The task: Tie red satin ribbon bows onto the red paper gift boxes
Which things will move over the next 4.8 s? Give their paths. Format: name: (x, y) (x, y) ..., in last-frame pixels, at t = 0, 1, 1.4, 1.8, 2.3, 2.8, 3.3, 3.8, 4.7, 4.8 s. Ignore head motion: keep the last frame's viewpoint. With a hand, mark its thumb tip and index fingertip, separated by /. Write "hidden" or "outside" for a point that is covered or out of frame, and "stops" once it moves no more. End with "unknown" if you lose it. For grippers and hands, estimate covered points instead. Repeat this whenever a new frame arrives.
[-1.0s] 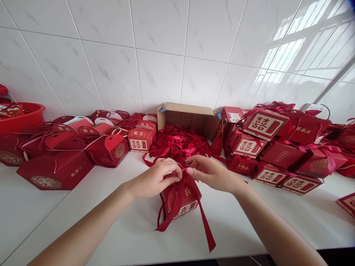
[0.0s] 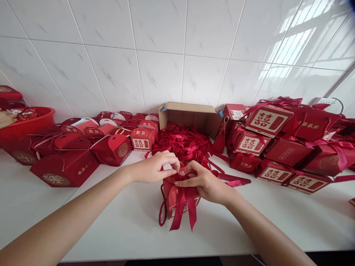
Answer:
red satin ribbon: (183, 181) (184, 183) (184, 183) (184, 180) (183, 176) (184, 179) (185, 176) stops
left hand: (177, 172)/(177, 175) (182, 180)/(174, 177) (178, 177)/(171, 179) (181, 173)/(173, 177) (185, 173)/(180, 177) (184, 178)/(181, 179) (185, 177)/(180, 175) (188, 173)/(183, 175) (187, 176)/(180, 177) (187, 176)/(180, 178)
right hand: (187, 183)/(174, 187) (189, 182)/(178, 189) (189, 184)/(177, 188) (192, 178)/(178, 186) (190, 172)/(193, 167) (196, 168)/(201, 165) (191, 172)/(195, 176) (189, 171)/(196, 180) (194, 173)/(197, 177) (189, 178)/(196, 178)

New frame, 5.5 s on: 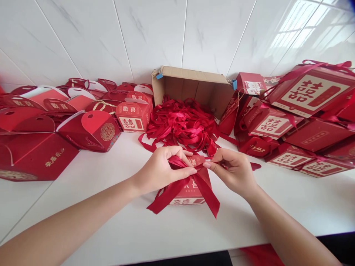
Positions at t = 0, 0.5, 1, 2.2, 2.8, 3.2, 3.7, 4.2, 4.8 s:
red gift box with double-happiness label: (187, 185) (186, 185) (187, 185) (187, 186) (187, 186) (185, 188) (185, 190) stops
red satin ribbon: (195, 170) (194, 170) (196, 170) hidden (187, 178) (184, 177) stops
right hand: (205, 163)/(216, 170) (205, 162)/(214, 170) (201, 170)/(211, 172) (216, 205)/(216, 153) (241, 199)/(213, 160) (184, 178)/(185, 178) (188, 178)/(189, 182) (187, 179)/(190, 184) (189, 183)/(192, 186)

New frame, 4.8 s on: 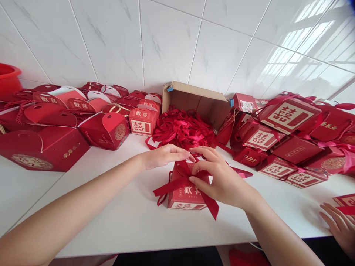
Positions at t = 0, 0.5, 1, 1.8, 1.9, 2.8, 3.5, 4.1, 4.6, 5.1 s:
red gift box with double-happiness label: (188, 188) (222, 190) (290, 188) (311, 186) stops
red satin ribbon: (189, 176) (232, 178) (300, 173) (332, 169) stops
red gift box with round gold emblem: (105, 130) (105, 130) (105, 130) (108, 132) (109, 131) (184, 168) stops
red satin ribbon: hidden hidden hidden hidden hidden (259, 138) (209, 129) (219, 122) (197, 114) (217, 126)
left hand: (193, 155)/(196, 166) (188, 158)/(184, 158) (188, 162)/(185, 160) (118, 130)/(104, 123) (119, 131)/(106, 128) (191, 162)/(186, 157) (204, 115)/(201, 121) (179, 95)/(178, 93) (195, 106)/(192, 100) (211, 131)/(203, 122)
right hand: (194, 178)/(197, 180) (236, 175)/(230, 175) (299, 174)/(301, 175) (215, 169)/(205, 166) (211, 172)/(200, 170) (263, 125)/(266, 127) (222, 121)/(224, 124) (251, 136)/(262, 151) (233, 126)/(214, 156) (237, 107)/(229, 104)

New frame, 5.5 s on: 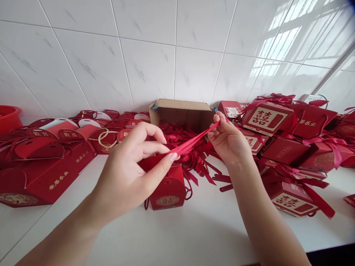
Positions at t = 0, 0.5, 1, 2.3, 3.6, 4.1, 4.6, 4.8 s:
red satin ribbon: (191, 142) (230, 157) hidden (217, 195) (202, 249) (198, 249) (171, 189) (161, 180)
left hand: (174, 157)/(164, 152) (173, 190)/(168, 191) (168, 183)/(171, 163) (169, 181)/(168, 176) (159, 162)/(157, 161) unknown
right hand: (219, 118)/(219, 114) (293, 101)/(310, 97) unknown

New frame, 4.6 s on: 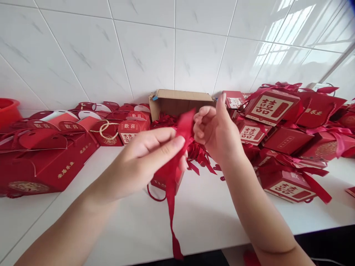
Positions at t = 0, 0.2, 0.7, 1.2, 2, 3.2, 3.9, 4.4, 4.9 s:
red gift box with round gold emblem: (165, 176) (165, 176) (167, 173) (167, 174) (161, 174) (172, 169) (176, 173) stops
red satin ribbon: (173, 174) (164, 166) (190, 181) (196, 195) (177, 183) hidden (187, 181) (188, 177) (181, 160)
left hand: (179, 133)/(181, 157) (178, 134)/(176, 153) (176, 144)/(179, 149) (169, 162)/(174, 162) (168, 144)/(172, 152) (162, 153)/(156, 160) (167, 156)/(168, 156) (159, 150)/(157, 154) (149, 147)/(151, 141)
right hand: (214, 92)/(198, 122) (189, 113)/(175, 144) (197, 126)/(204, 145) (183, 166)/(197, 166) (173, 149)/(177, 154) unknown

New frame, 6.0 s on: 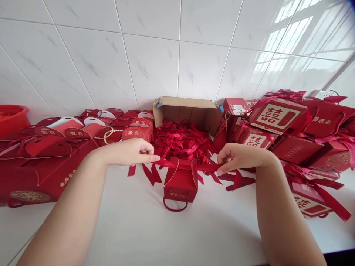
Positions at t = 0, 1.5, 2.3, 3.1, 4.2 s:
red satin ribbon: (183, 164) (211, 149) (190, 126) (188, 159) (198, 137)
left hand: (159, 160)/(146, 164) (165, 128)/(166, 109) (187, 112)/(179, 110) (176, 109)/(171, 116) (202, 138)/(183, 130)
right hand: (218, 173)/(230, 171) (230, 126)/(214, 120) (186, 135)/(187, 141) (218, 128)/(222, 100) (204, 141)/(205, 152)

